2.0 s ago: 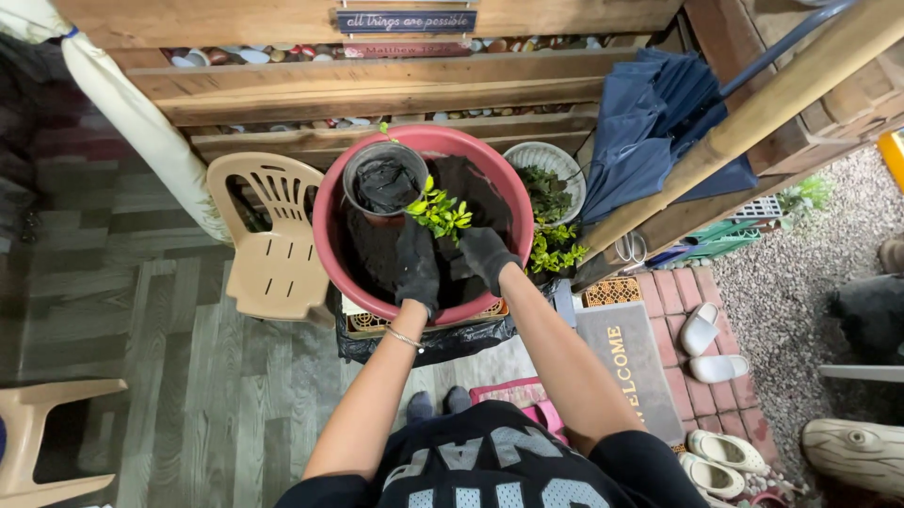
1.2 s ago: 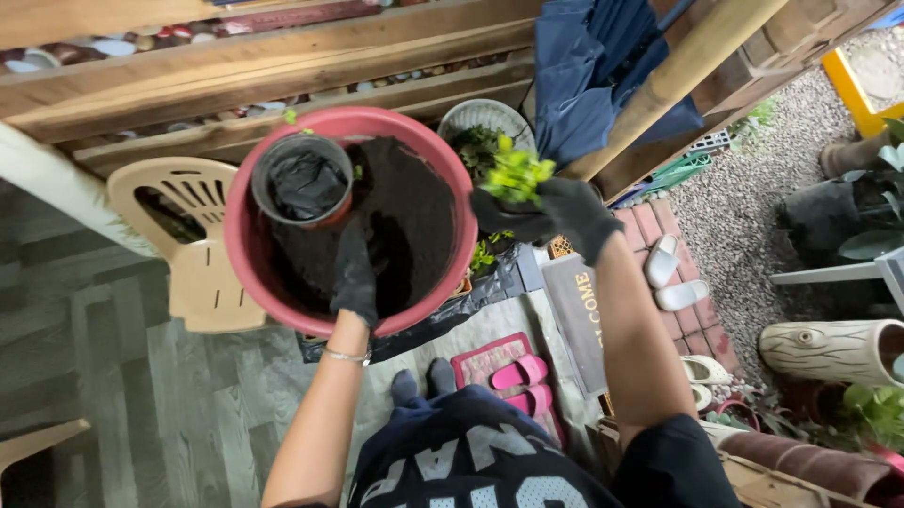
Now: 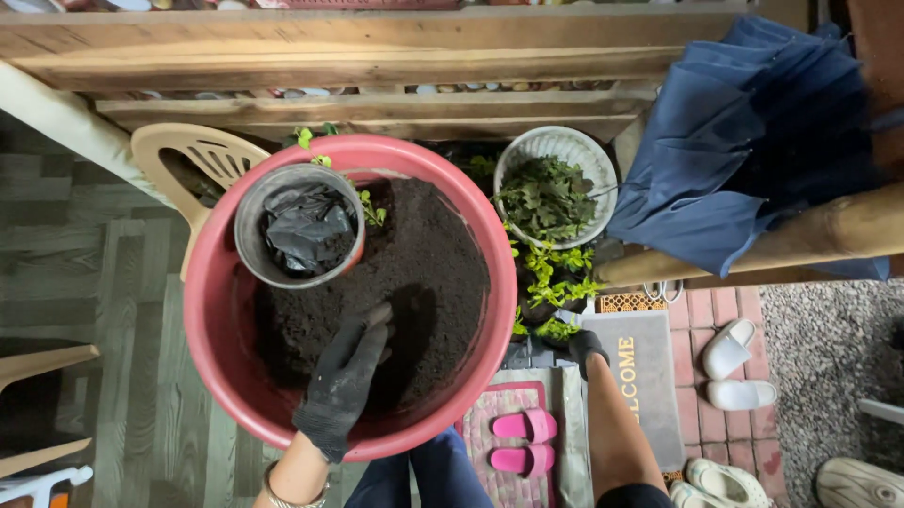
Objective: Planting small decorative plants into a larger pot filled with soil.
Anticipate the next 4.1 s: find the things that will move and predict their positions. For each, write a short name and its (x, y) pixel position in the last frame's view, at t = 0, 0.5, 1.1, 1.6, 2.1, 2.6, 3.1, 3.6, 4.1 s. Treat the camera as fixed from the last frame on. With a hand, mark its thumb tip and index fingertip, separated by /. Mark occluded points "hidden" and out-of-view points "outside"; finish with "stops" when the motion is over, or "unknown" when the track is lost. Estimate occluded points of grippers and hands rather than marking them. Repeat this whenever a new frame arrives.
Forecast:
small yellow-green plant in black nursery bag: (555, 334) (570, 349) stops
bunch of leafy green cuttings: (371, 210) (371, 210) hidden hidden hidden (377, 252) (357, 266) (391, 297) (388, 308)
left hand: (377, 333)/(385, 313) (390, 340)/(395, 321) (295, 348)/(281, 311) (296, 297)/(281, 271) (280, 313)/(263, 280) (373, 313)/(362, 288) (354, 315)/(354, 300) (368, 327)/(369, 303) (369, 350)/(370, 323)
right hand: (569, 338)/(564, 337) (605, 304)/(595, 297) (388, 296)/(398, 286) (386, 344)/(380, 319) (423, 219)/(419, 208) (406, 324)/(410, 314) (399, 308)/(391, 267) (573, 189)/(572, 188) (539, 174)/(542, 174)

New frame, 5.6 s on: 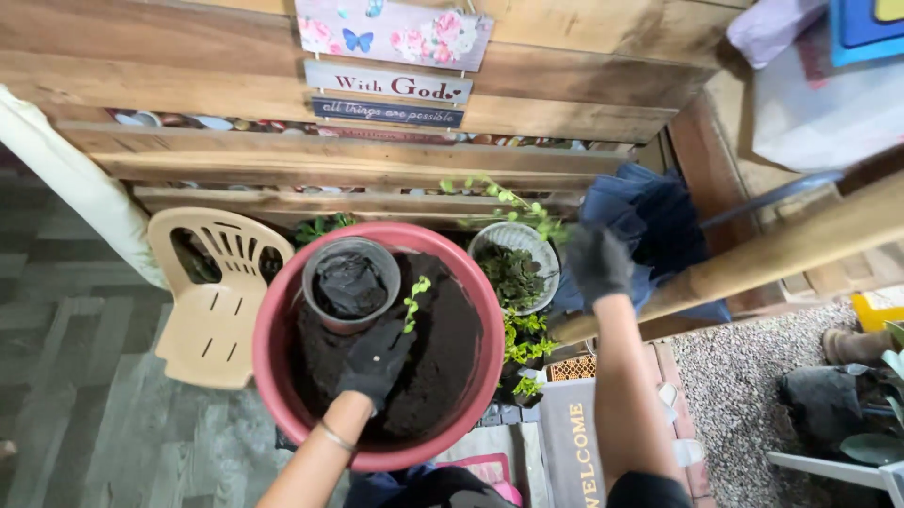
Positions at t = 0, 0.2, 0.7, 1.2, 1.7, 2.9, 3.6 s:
bunch of leafy green cuttings: (414, 303) (418, 315) (413, 305) (414, 295) (410, 307) (420, 317) (434, 292)
long leafy green cutting: (523, 209) (488, 238) hidden hidden hidden hidden hidden
left hand: (409, 338)/(406, 331) (411, 343)/(424, 328) (415, 324)/(416, 323) (415, 327)/(404, 323) (401, 342)/(398, 327) (409, 347)/(409, 331) (439, 311)/(442, 307)
right hand: (563, 242)/(565, 234) (489, 294)/(484, 286) (421, 349)/(423, 327) (446, 324)/(435, 309) (507, 269)/(508, 266) (489, 264)/(489, 253) (506, 277)/(501, 263)

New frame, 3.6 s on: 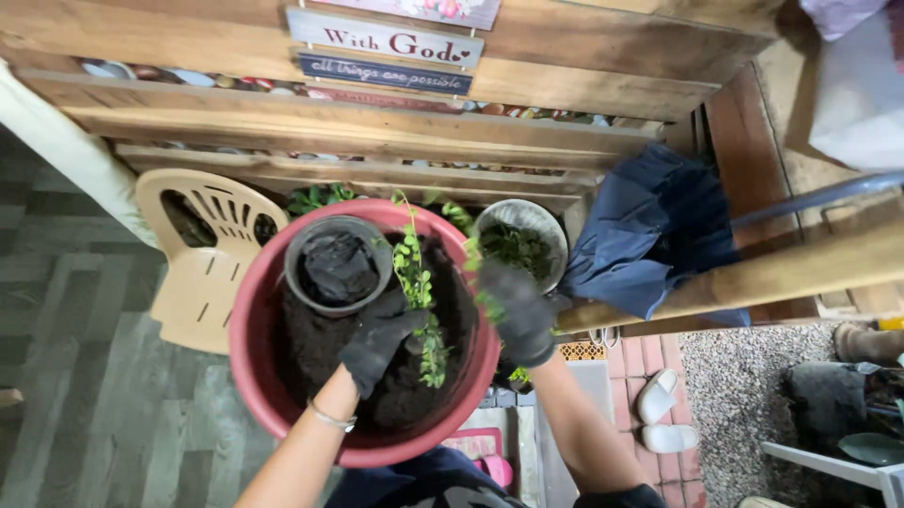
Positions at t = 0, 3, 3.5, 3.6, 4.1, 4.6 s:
bunch of leafy green cuttings: (418, 296) hidden (375, 298) (377, 294) (399, 286) (425, 285)
right hand: (500, 287)/(495, 271) (500, 233)/(502, 236) (526, 213)/(527, 207) (528, 207)/(531, 199) (483, 254)/(476, 244) (435, 322)/(439, 324)

